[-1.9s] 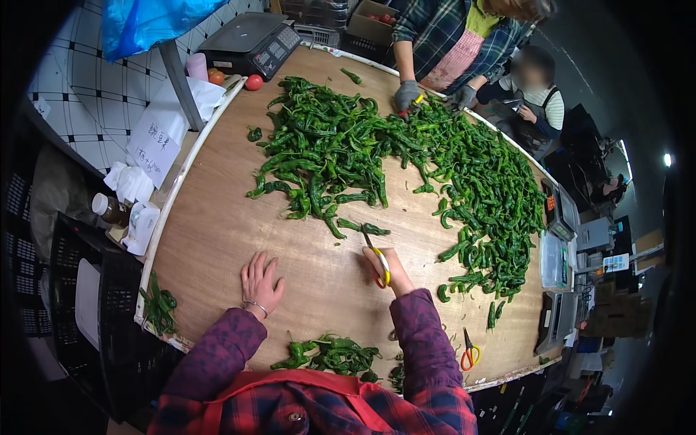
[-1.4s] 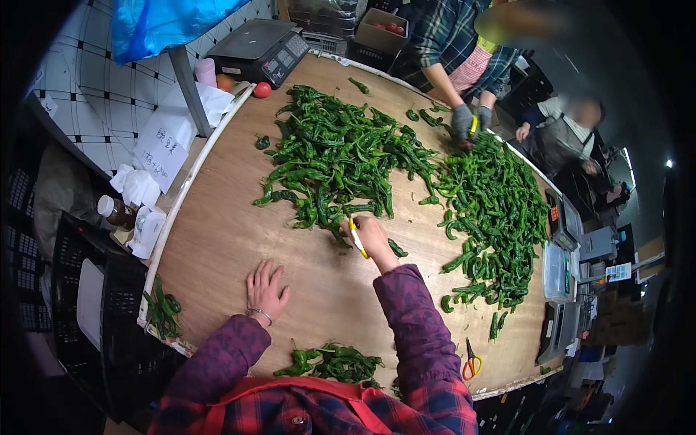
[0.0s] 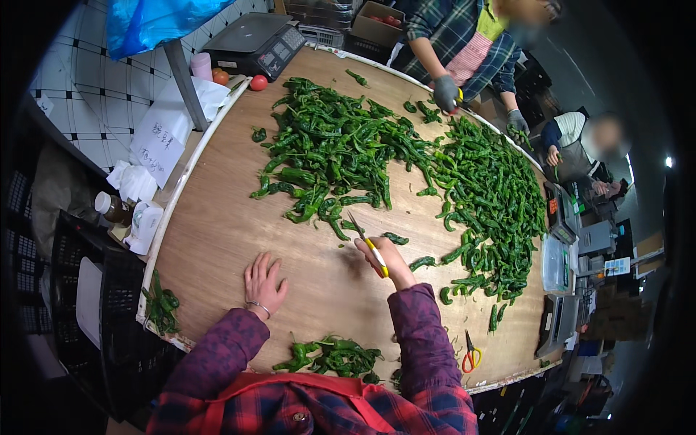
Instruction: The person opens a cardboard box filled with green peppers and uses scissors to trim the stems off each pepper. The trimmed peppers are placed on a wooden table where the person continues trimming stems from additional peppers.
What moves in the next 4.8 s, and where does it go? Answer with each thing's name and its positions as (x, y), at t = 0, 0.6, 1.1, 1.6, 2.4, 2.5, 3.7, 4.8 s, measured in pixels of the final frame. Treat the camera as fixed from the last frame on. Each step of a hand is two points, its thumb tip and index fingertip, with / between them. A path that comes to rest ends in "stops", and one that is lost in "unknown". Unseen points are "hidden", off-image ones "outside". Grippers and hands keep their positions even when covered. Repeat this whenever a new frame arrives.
yellow and red handled scissors: (370, 247) (342, 249) (345, 233) (415, 267) (363, 229) (361, 227) (397, 226) (393, 242)
right hand: (358, 241)/(365, 254) (339, 248)/(342, 245) (333, 230)/(345, 229) (408, 256)/(400, 263) (351, 227)/(366, 237) (348, 225)/(362, 235) (405, 221)/(403, 213) (404, 241)/(403, 230)

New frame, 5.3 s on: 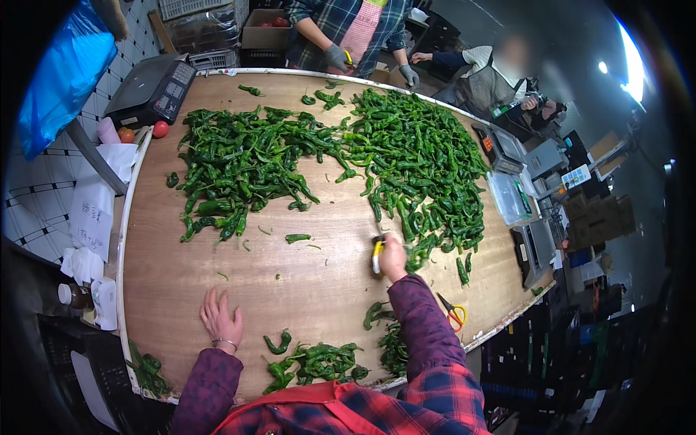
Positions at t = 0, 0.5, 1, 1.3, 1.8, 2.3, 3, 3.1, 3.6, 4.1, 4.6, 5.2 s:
yellow and red handled scissors: (377, 248) (389, 211) (358, 300) (289, 270) (274, 257) (254, 257) (316, 278) (330, 281) (337, 281) (340, 281) (337, 281) (324, 286)
small handful of green peppers: hidden hidden hidden hidden hidden (250, 227) (250, 227) (250, 227) (255, 232) (353, 191) hidden hidden
bunch of green peppers: hidden hidden hidden hidden hidden hidden (207, 218) (207, 218) (207, 218) (207, 218) (213, 212) (202, 231)
right hand: (380, 246)/(383, 241) (392, 211)/(397, 206) (347, 303)/(347, 300) (278, 274)/(295, 281) (260, 260)/(276, 264) (240, 261)/(257, 264) (305, 279)/(313, 282) (319, 281)/(325, 287) (329, 277)/(330, 287) (332, 276)/(330, 284) (329, 277)/(327, 284) (313, 285)/(310, 285)

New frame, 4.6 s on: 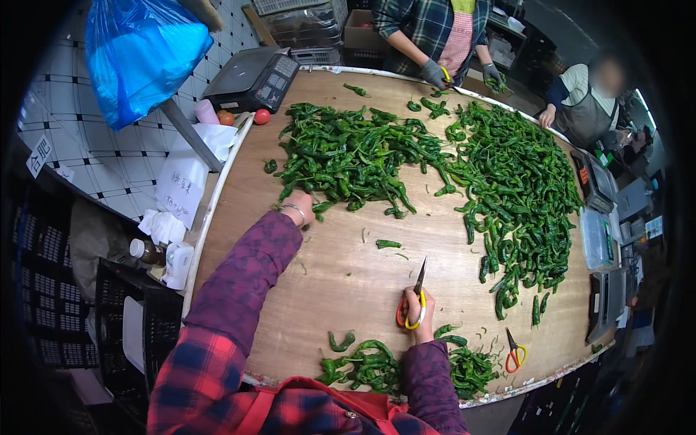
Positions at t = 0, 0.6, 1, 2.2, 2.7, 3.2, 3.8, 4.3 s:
yellow and red handled scissors: (416, 295) (403, 297) (354, 317) (345, 357) (344, 348) (333, 336) (349, 336) (360, 336)
bunch of green peppers: (310, 203) (296, 221) (306, 272) (285, 239) (296, 248) (299, 292) (286, 246) (304, 309)
left hand: (314, 215)/(309, 205) (295, 212)/(297, 210) (308, 269)/(311, 265) (289, 244)/(286, 235) (304, 250)/(300, 245) (311, 288)/(307, 282) (289, 252)/(284, 245) (311, 315)/(312, 303)
right hand: (410, 289)/(406, 295) (393, 293)/(389, 292) (348, 313)/(341, 321) (334, 354)/(336, 367) (334, 347)/(334, 359) (326, 325)/(321, 339) (340, 330)/(338, 343) (350, 339)/(351, 332)

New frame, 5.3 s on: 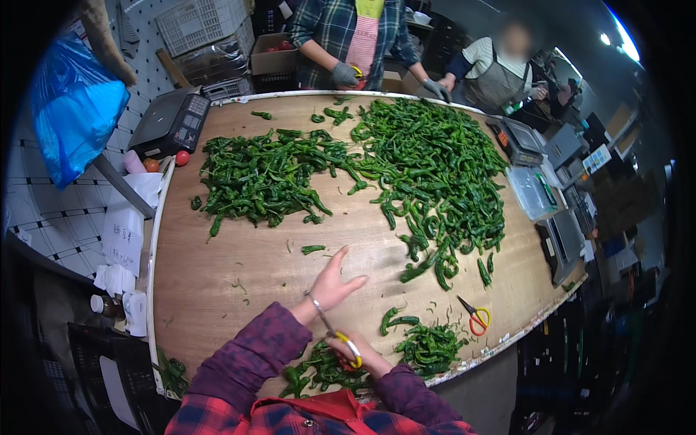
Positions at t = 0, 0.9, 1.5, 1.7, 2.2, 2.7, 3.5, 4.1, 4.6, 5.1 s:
yellow and red handled scissors: (337, 337) (322, 184) (287, 255) (286, 294) (328, 298) (324, 266) (335, 277) (340, 290) (278, 316) (301, 264)
left hand: (356, 277)/(337, 248) (220, 308)/(206, 292) (220, 303)/(205, 288) (218, 303)/(205, 288) (216, 299)/(205, 286) unknown
right hand: (328, 338)/(330, 341) (320, 182)/(323, 172) (282, 264)/(289, 236) (278, 300)/(279, 286) (325, 284)/(316, 297) (317, 259)/(320, 275) (322, 279)/(339, 288) (326, 292)/(340, 294) (267, 316)/(287, 331) (289, 269)/(305, 268)

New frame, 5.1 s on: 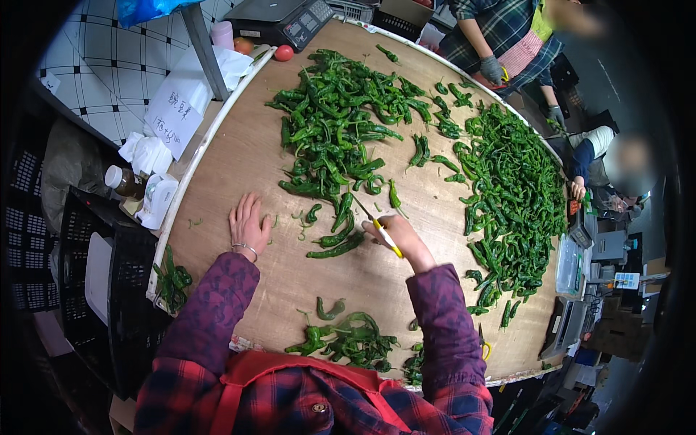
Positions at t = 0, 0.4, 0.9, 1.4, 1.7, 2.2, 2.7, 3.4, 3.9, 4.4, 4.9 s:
yellow and red handled scissors: (377, 226) (373, 223) (402, 224) (408, 254) (414, 299) (407, 301) (404, 294) (410, 295) (431, 194) (482, 224) (417, 202)
handful of long green peppers: (338, 235) (339, 237) (340, 264) (340, 264) (340, 264) (348, 257) (349, 249) hidden hidden hidden hidden
left hand: (265, 219)/(258, 199) (266, 220)/(259, 201) (264, 219)/(257, 200) (276, 222)/(272, 207) (360, 201)/(367, 189) (347, 262)/(346, 235) (346, 260)/(346, 235) (346, 242)/(345, 227) (252, 239)/(241, 219) (252, 240)/(242, 219) unknown
right hand: (364, 226)/(377, 232) (362, 225)/(376, 228) (392, 215)/(393, 235) (401, 246)/(401, 261) (410, 289)/(405, 300) (404, 292)/(399, 299) (402, 288)/(398, 289) (405, 286)/(400, 290) (427, 181)/(424, 199) (487, 208)/(476, 212) (409, 193)/(412, 212)

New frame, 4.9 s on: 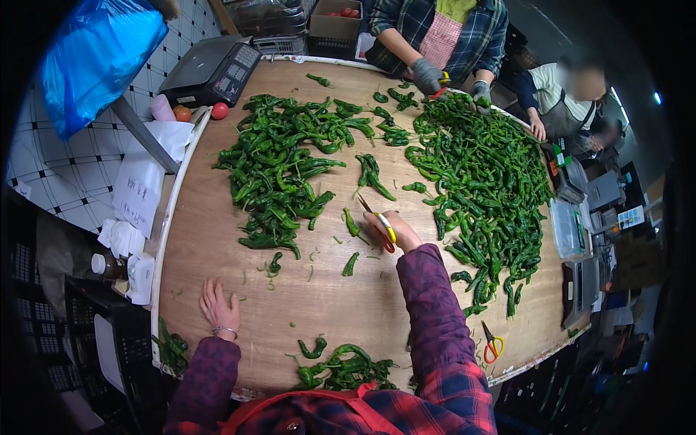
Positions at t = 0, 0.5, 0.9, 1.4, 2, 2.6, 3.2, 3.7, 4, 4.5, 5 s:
yellow and red handled scissors: (378, 221) (385, 218) (364, 192) (417, 213) (330, 160) (364, 271) (319, 217) (370, 315) (414, 332) (405, 328) (409, 334)
large tapered green pepper: hidden hidden hidden hidden hidden hidden hidden (355, 307) (361, 321) (361, 313) (366, 304)
right hand: (367, 215)/(376, 232) (373, 208)/(376, 223) (361, 178)/(357, 192) (419, 199)/(406, 207) (331, 161)/(330, 149) (354, 273)/(352, 272) (315, 218)/(324, 207) (360, 309)/(360, 315) (404, 329)/(408, 341) (394, 323)/(404, 336) (404, 327)/(406, 340)

